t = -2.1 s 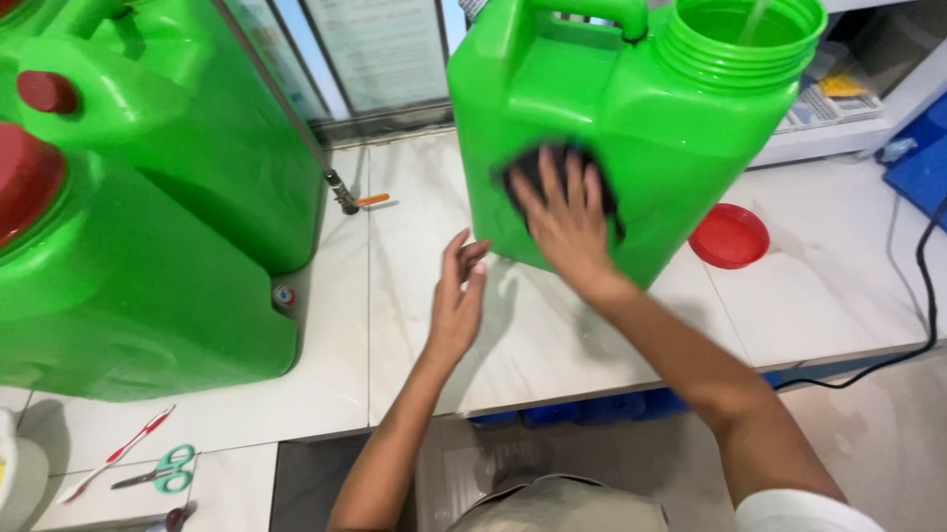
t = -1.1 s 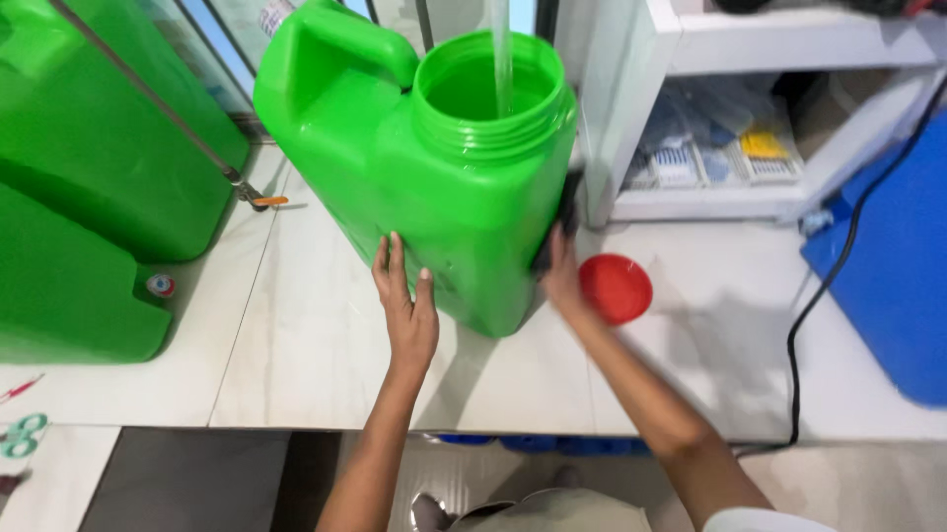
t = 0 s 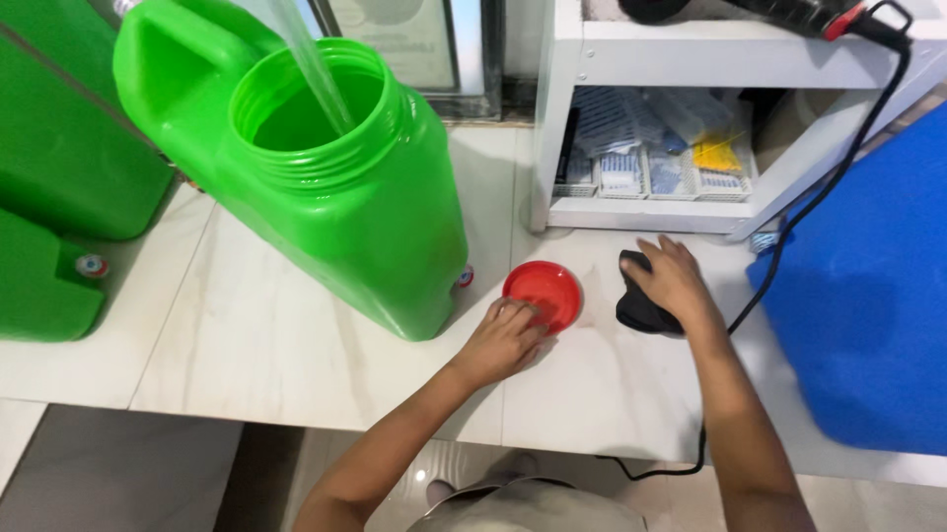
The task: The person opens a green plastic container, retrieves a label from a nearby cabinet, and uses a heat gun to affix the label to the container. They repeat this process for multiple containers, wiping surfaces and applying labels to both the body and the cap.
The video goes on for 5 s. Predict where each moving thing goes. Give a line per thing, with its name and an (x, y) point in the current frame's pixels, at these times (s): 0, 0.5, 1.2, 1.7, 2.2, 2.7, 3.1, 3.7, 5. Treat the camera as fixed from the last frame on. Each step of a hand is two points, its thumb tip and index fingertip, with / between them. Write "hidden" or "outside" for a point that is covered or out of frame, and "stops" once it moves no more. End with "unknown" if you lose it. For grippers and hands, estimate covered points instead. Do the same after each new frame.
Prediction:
red screw cap: (543, 296) (540, 292) (560, 290) (585, 264) (572, 261) (573, 235) (582, 233) (598, 246) (573, 213)
black cloth: (645, 296) (677, 306) stops
large printed shrink seal band: hidden hidden (670, 142) (607, 256) (594, 264) (573, 232) (574, 230) (597, 242) (559, 209)
left hand: (539, 348)/(540, 330) (537, 330)/(533, 326) (547, 262)/(558, 263) (569, 224)/(592, 239) (584, 242)/(593, 247) (546, 218)/(558, 220) (538, 223)/(549, 221) (579, 260)/(596, 255) (552, 225)/(561, 212)
right hand: (625, 261)/(635, 240) (576, 164)/(576, 160) (726, 119)/(713, 123) (620, 289)/(617, 280) (606, 301)/(599, 292) (618, 282)/(618, 249) (617, 262)/(627, 235) (626, 213)/(624, 191) (594, 211)/(577, 200)

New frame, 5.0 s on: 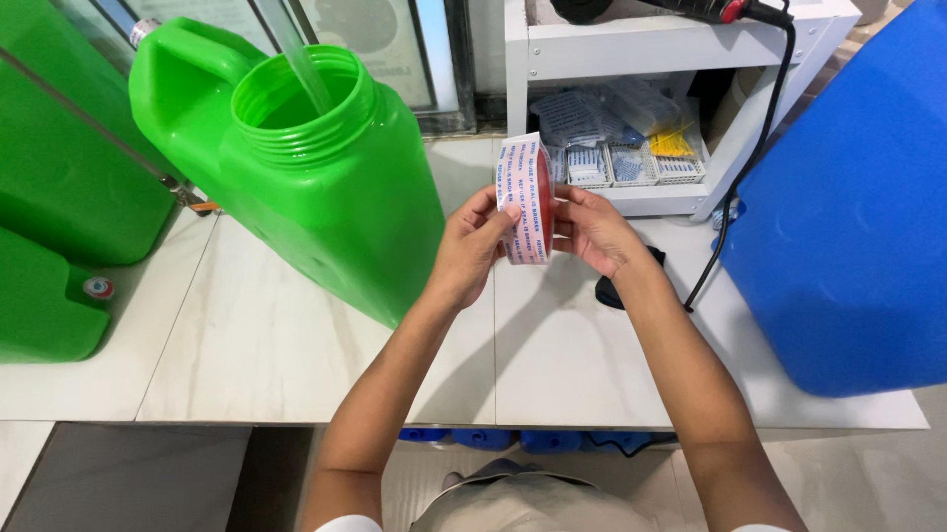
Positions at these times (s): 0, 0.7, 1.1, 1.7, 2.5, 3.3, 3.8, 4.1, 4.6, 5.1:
red screw cap: (536, 199) (495, 192) (502, 198) (517, 188) (528, 187) (543, 196) (545, 202) (529, 194) (503, 189) (522, 188)
large printed shrink seal band: (524, 198) (505, 188) (511, 194) (526, 182) (527, 187) (534, 196) (533, 200) (520, 194) (509, 181) (528, 182)
red and black heat gun: (629, 7) outside (777, 30) (681, 331) (688, 343) (734, 302) (748, 265) (721, 282) (690, 339) (676, 375)
left hand: (515, 207)/(524, 197) (495, 178)/(504, 171) (501, 179)/(509, 177) (514, 165)/(520, 161) (502, 161)/(514, 164) (483, 174)/(498, 174) (488, 176)/(513, 169) (482, 170)/(512, 169) (468, 179)/(496, 163) (508, 170)/(519, 161)
right hand: (557, 200)/(543, 193) (618, 12)/outside (727, 99)/(733, 69) (644, 372)/(644, 355) (659, 388)/(650, 370) (724, 357)/(688, 345) (734, 323)/(695, 312) (712, 348)/(680, 336) (658, 387)/(657, 369) (640, 414)/(646, 405)

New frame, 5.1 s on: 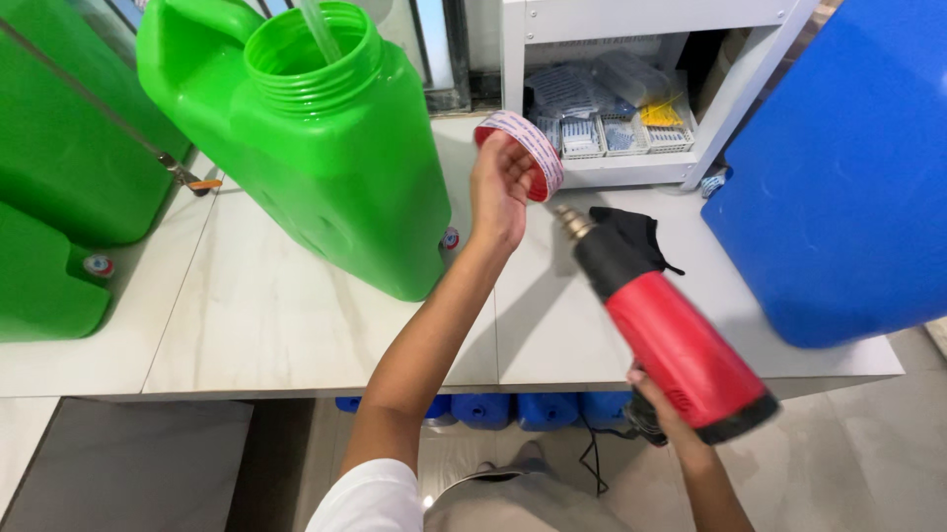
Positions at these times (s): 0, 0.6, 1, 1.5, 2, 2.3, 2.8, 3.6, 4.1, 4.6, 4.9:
red screw cap: (516, 157) (522, 130) (510, 147) (497, 156) (488, 160) (477, 208) (257, 235) (218, 144) (213, 20) stops
large printed shrink seal band: (522, 151) (520, 127) (509, 145) (502, 158) (473, 155) (466, 199) (264, 227) (214, 146) (224, 13) (224, 8) (229, 6)
red and black heat gun: (666, 332) (743, 240) (742, 180) (721, 168) (745, 108) outside outside stops
left hand: (503, 139)/(513, 131) (540, 184)/(557, 160) (520, 195)/(534, 176) (495, 212)/(494, 200) (462, 220)/(461, 202) (434, 240)/(441, 216) (235, 259)/(219, 236) (229, 146)/(174, 138) (235, 23)/(167, 4) stops
right hand: (633, 370)/(638, 362) (705, 298)/(692, 281) (718, 248)/(695, 237) (714, 237)/(687, 229) (731, 171)/(708, 159) (648, 5)/outside (480, 55)/(458, 40) (386, 182)/(375, 153) (365, 147)/(358, 138) (357, 162)/(344, 147) (370, 165)/(359, 149)

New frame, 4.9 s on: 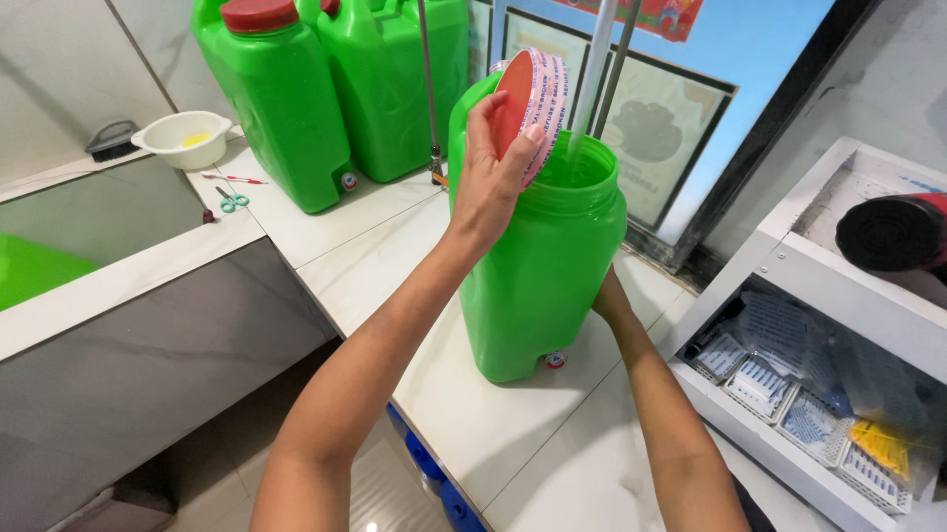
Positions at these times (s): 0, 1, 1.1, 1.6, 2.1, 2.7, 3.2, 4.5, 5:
green plastic jerrycan: (537, 244) (537, 244) (537, 244) (537, 244) (537, 244) (537, 244) (527, 245) outside outside
red screw cap: (525, 115) (530, 118) (553, 123) (574, 169) (568, 163) (581, 167) (612, 204) outside outside
large printed shrink seal band: (540, 115) (545, 118) (569, 124) (583, 193) (576, 188) (577, 194) (596, 227) outside outside
left hand: (531, 132)/(501, 93) (539, 138)/(506, 94) (568, 153)/(537, 101) (570, 178)/(576, 152) (547, 158)/(504, 123) (511, 130)/(529, 110) (550, 137)/(560, 121) unknown
right hand: (559, 262)/(561, 244) (572, 279)/(579, 265) (588, 234)/(592, 229) (601, 146)/(565, 131) (612, 120)/(591, 114) (643, 251)/(656, 216) (610, 346)/(595, 333) outside outside

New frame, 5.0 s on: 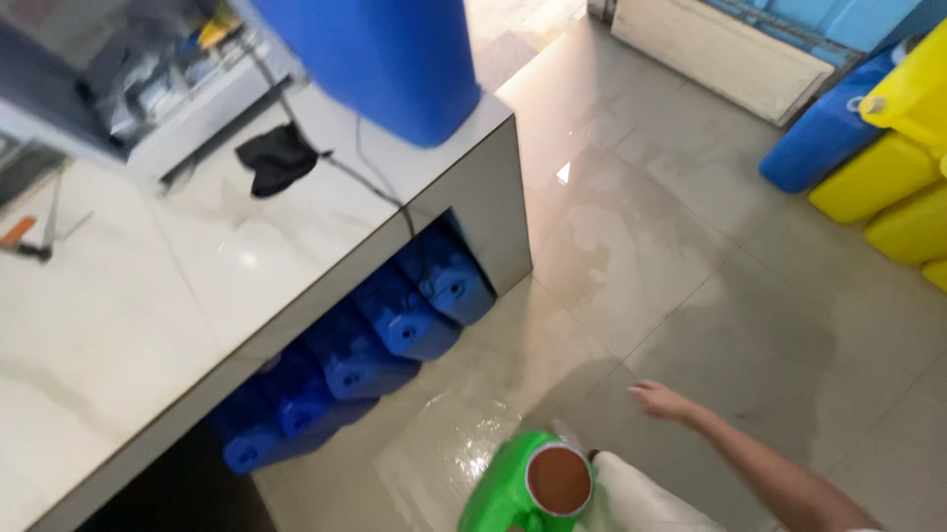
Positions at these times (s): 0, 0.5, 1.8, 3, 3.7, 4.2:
green plastic jerrycan: (511, 491) hidden outside hidden hidden hidden
red screw cap: (559, 479) hidden outside hidden hidden hidden
left hand: (561, 505)/(551, 501) (614, 347)/(607, 355) (539, 178)/(542, 167) outside outside outside
right hand: (619, 384)/(615, 380) (764, 329)/(760, 338) (565, 197)/(554, 199) outside outside outside

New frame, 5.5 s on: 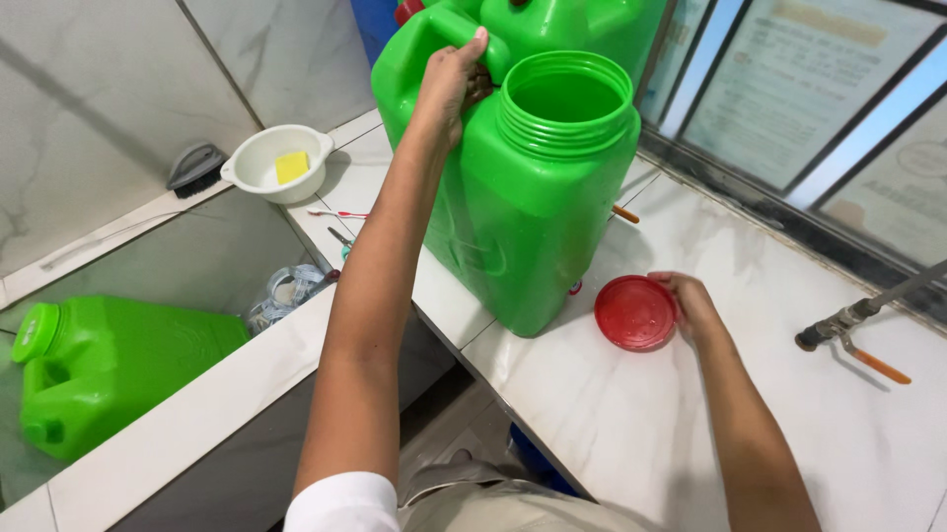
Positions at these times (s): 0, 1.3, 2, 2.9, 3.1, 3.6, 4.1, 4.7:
red and black heat gun: hidden hidden outside outside outside outside outside (616, 109)
green plastic jerrycan: (511, 177) (512, 163) (518, 247) stops
small printed shrink seal: hidden hidden hidden outside outside outside (784, 277) (414, 15)
left hand: (491, 18)/(489, 50) outside outside outside outside outside (769, 280)/(758, 281) outside
right hand: (664, 274)/(641, 265) (666, 273)/(665, 259) outside outside outside outside outside (624, 232)/(629, 166)

